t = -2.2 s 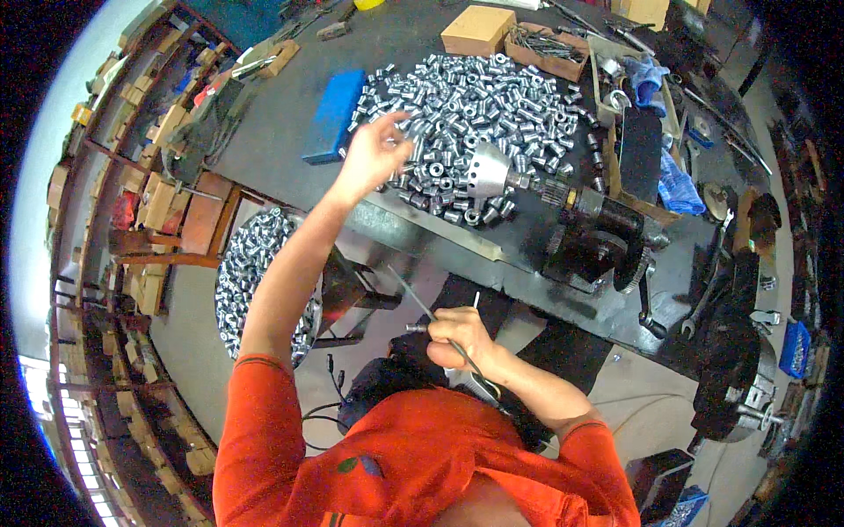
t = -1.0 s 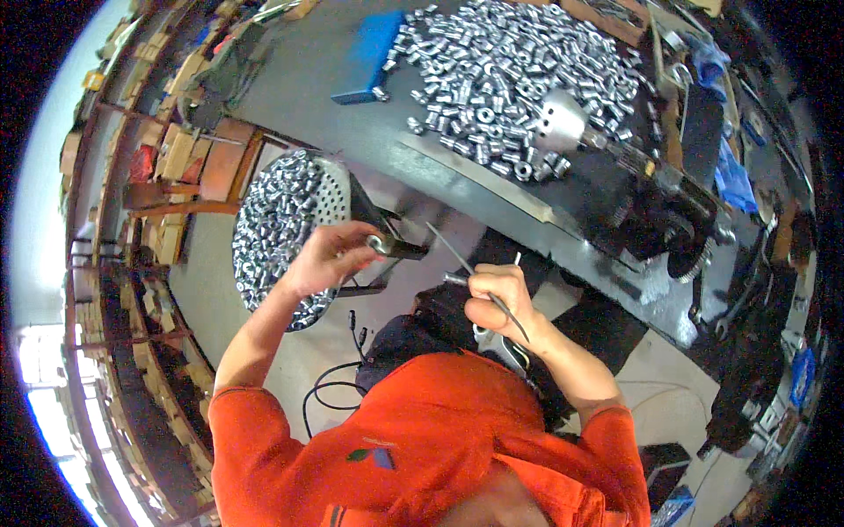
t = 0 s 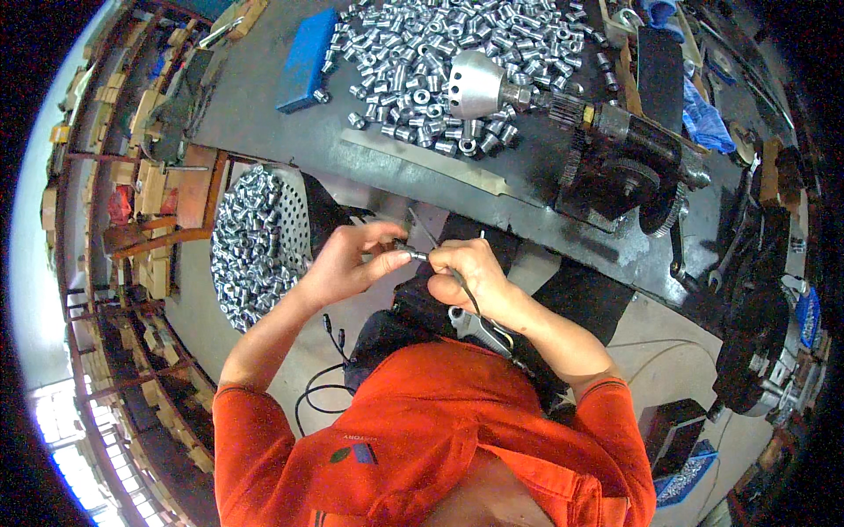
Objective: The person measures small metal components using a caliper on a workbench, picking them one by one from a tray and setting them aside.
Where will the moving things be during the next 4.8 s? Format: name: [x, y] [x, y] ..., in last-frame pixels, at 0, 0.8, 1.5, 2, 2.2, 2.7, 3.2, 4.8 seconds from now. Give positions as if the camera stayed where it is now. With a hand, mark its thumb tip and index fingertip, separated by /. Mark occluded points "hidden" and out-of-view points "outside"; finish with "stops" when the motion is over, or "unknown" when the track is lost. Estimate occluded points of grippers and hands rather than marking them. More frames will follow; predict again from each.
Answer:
small steel bushing: [405, 250] [361, 220] [392, 65] hidden hidden hidden hidden hidden
small steel bushing: hidden hidden hidden hidden hidden hidden [386, 269] [407, 251]
left hand: [409, 260]/[405, 243] [363, 228]/[367, 212] [392, 85]/[388, 65] [267, 231]/[269, 219] [275, 265]/[267, 262] [270, 250]/[267, 246] [377, 257]/[388, 254] [406, 263]/[412, 248]
right hand: [435, 287]/[449, 276] [449, 298]/[472, 287] [438, 301]/[460, 290] [439, 298]/[463, 287] [438, 294]/[464, 284] [438, 291]/[464, 283] [441, 291]/[464, 281] [443, 280]/[455, 279]

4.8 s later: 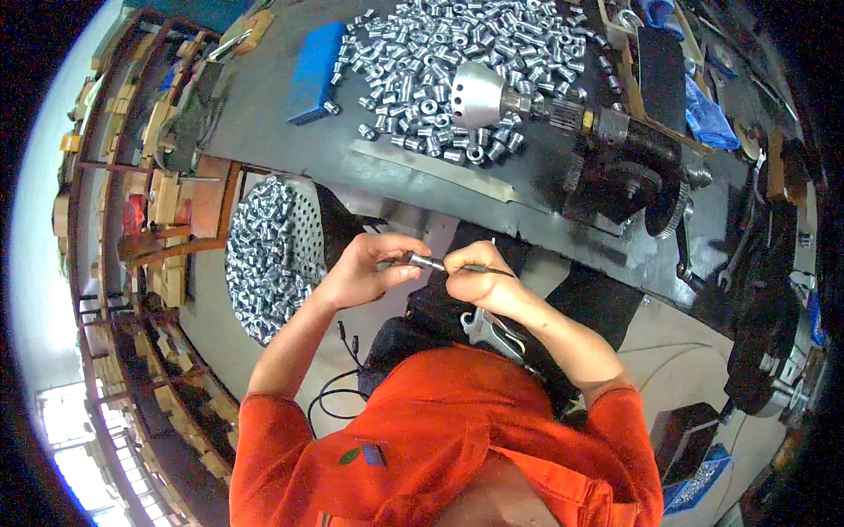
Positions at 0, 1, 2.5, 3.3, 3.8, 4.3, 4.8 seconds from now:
thin metal file: [456, 267] [469, 269] [450, 278] [456, 275] [459, 267] [435, 258] [442, 256]
metal plug gauge: [437, 265] [444, 270] [428, 288] [432, 280] [438, 269] [407, 258] [418, 253]
small steel bushing: [418, 260] [367, 228] [384, 164] hidden hidden hidden hidden
small steel bushing: hidden hidden hidden hidden hidden [381, 253] [399, 247]
left hand: [417, 271]/[423, 256] [372, 236]/[373, 224] [390, 172]/[385, 154] [280, 250]/[280, 235] [286, 250]/[278, 239] [370, 236]/[388, 246] [403, 254]/[406, 242]
right hand: [454, 288]/[465, 286] [463, 296]/[483, 289] [448, 310]/[472, 302] [448, 303]/[473, 294] [450, 294]/[476, 287] [426, 290]/[444, 276] [433, 282]/[446, 273]

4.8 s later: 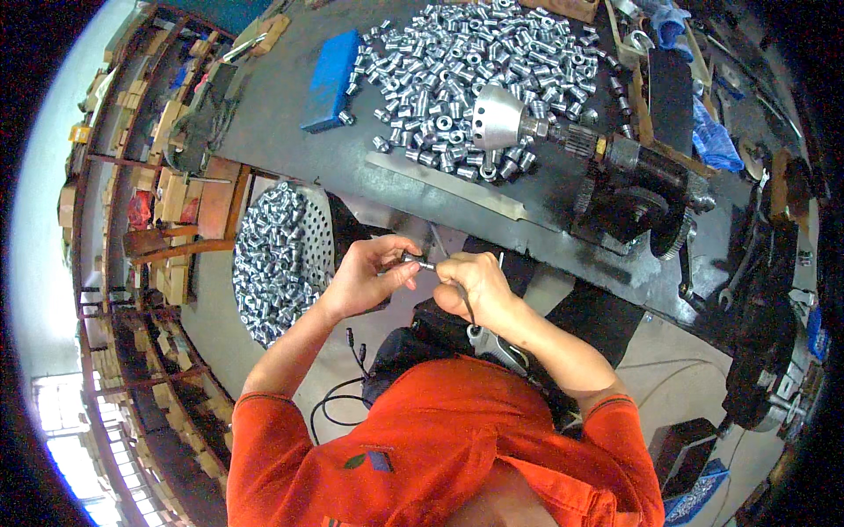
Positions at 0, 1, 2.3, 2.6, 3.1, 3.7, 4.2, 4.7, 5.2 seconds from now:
thin metal file: [452, 270] [545, 344] [517, 359] [519, 358] [528, 360] [504, 326] [486, 295] [485, 302] [468, 307]
metal plug gauge: [429, 266] [526, 350] [498, 359] [501, 358] [509, 354] [474, 315] [469, 290] [461, 286] [443, 293]
air blow gun: [485, 341] [485, 341] [470, 354] [472, 352] [478, 345] stops
small steel bushing: [410, 260] [465, 254] [484, 247] [495, 245] [473, 250] [454, 281] [417, 258] [438, 275] [423, 280]
left hand: [414, 266]/[417, 255] [464, 247]/[471, 248] [493, 243]/[492, 248] [500, 237]/[501, 246] [477, 247]/[479, 248] [440, 264]/[465, 274] [408, 237]/[428, 244] [446, 281]/[455, 272] [431, 288]/[438, 284]
right hand: [442, 295]/[455, 286] [526, 368]/[537, 364] [500, 379]/[512, 381] [502, 379]/[513, 379] [513, 375]/[523, 377] [476, 333]/[490, 344] [475, 321]/[504, 327] [464, 318]/[490, 319] [450, 322]/[468, 321]

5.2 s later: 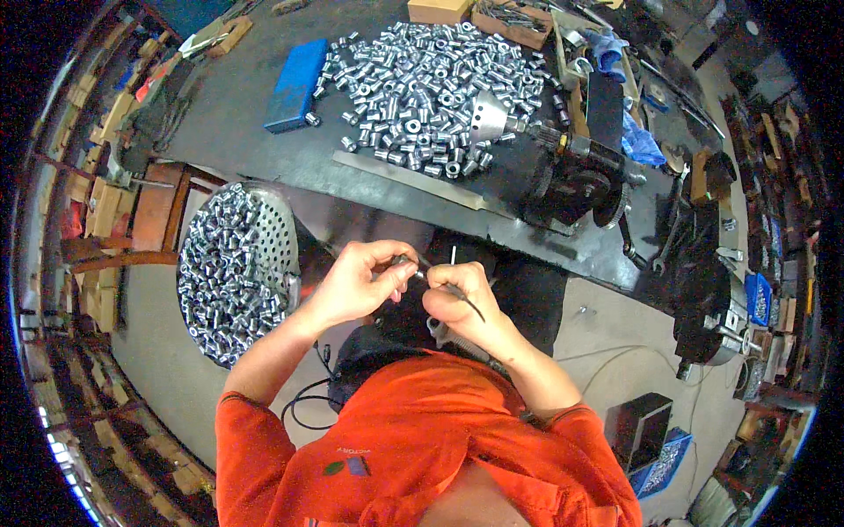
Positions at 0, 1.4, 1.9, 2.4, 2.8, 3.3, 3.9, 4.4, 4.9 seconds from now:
thin metal file: [446, 285] [480, 296] [461, 296] [459, 298] [444, 297] [431, 289] [460, 280] [446, 304] [492, 278]
metal plug gauge: [421, 274] [462, 305] [451, 302] [449, 307] [420, 298] [404, 280] [432, 273] [418, 310] [475, 284]
small steel bushing: [402, 262] [399, 152] hidden hidden hidden hidden hidden hidden hidden
small steel bushing: hidden hidden hidden hidden [302, 240] [386, 276] [358, 248] [361, 251] [411, 152]
left hand: [412, 268]/[415, 266] [406, 159]/[402, 141] [245, 214]/[246, 202] [251, 233]/[242, 232] [303, 250]/[300, 232] [384, 289]/[391, 268] [366, 256]/[370, 241] [363, 259]/[367, 240] [410, 163]/[413, 144]
right hand: [430, 300]/[446, 298] [475, 323]/[498, 325] [463, 314]/[485, 319] [450, 317]/[477, 320] [430, 322]/[461, 315] [419, 305]/[433, 298] [443, 307]/[469, 301] [433, 334]/[460, 322] [481, 298]/[506, 306]

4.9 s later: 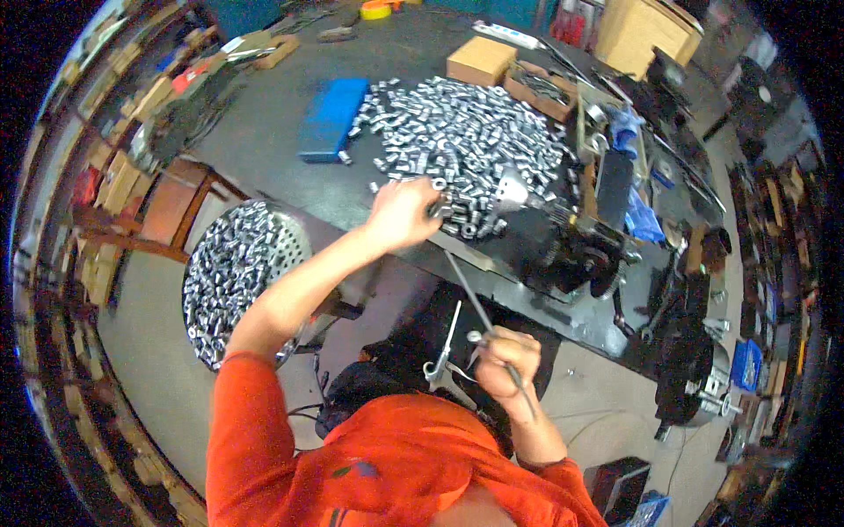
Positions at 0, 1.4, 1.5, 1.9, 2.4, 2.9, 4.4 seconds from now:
thin metal file: [492, 335] [447, 344] [450, 344] [457, 344] [460, 343] [438, 332] [448, 334]
metal plug gauge: [476, 339] [444, 345] [447, 344] [450, 343] [448, 341] [411, 328] [427, 326]
left hand: [431, 218]/[437, 201] [240, 292]/[227, 280] [247, 286]/[235, 275] [288, 264]/[287, 246] [274, 257]/[272, 241] [369, 301]/[384, 302] [395, 314]/[398, 302]
right hand: [480, 352]/[501, 361] [446, 355]/[463, 367] [448, 356]/[465, 367] [455, 358]/[473, 367] [453, 362]/[468, 363] [426, 352]/[447, 348] [439, 351]/[456, 352]

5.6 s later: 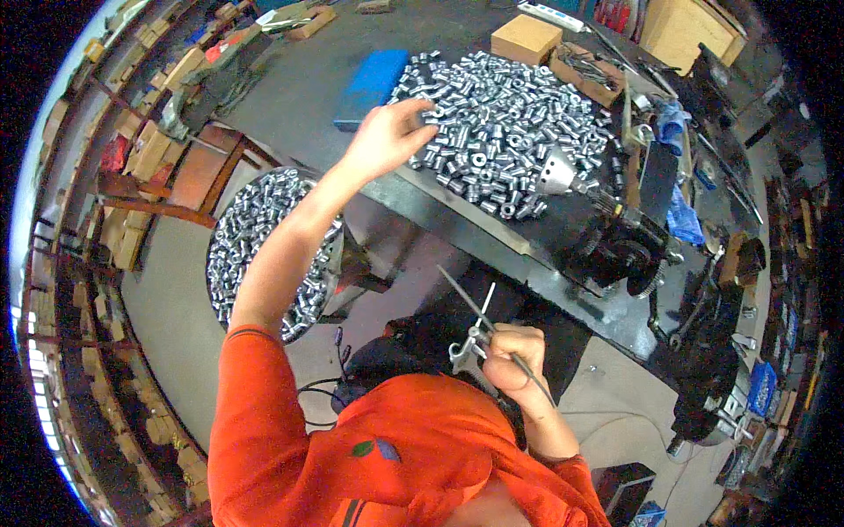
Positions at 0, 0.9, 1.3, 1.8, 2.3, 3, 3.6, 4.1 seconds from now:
thin metal file: [498, 336] [477, 331] [470, 320] [471, 321] [478, 344] [498, 326] [485, 327] [475, 328]
metal plug gauge: [480, 336] [452, 329] [441, 314] [448, 311] [453, 347] [477, 329] [466, 329] [451, 326]
small steel bushing: hidden [365, 259] [410, 296] [430, 301] [402, 270] [471, 138] hidden hidden
small steel bushing: hidden hidden hidden hidden hidden hidden [329, 218] [365, 263]
left hand: [426, 137]/[426, 117] [362, 272]/[369, 255] [405, 310]/[418, 292] [425, 308]/[434, 299] [401, 277]/[408, 259] [472, 157]/[472, 134] [322, 228]/[326, 210] [355, 254]/[363, 251]
right hand: [489, 353]/[506, 360] [462, 354]/[484, 351] [450, 345]/[475, 338] [459, 337]/[479, 336] [465, 371]/[493, 364] [484, 349]/[508, 355] [477, 346]/[502, 351] [456, 354]/[483, 349]

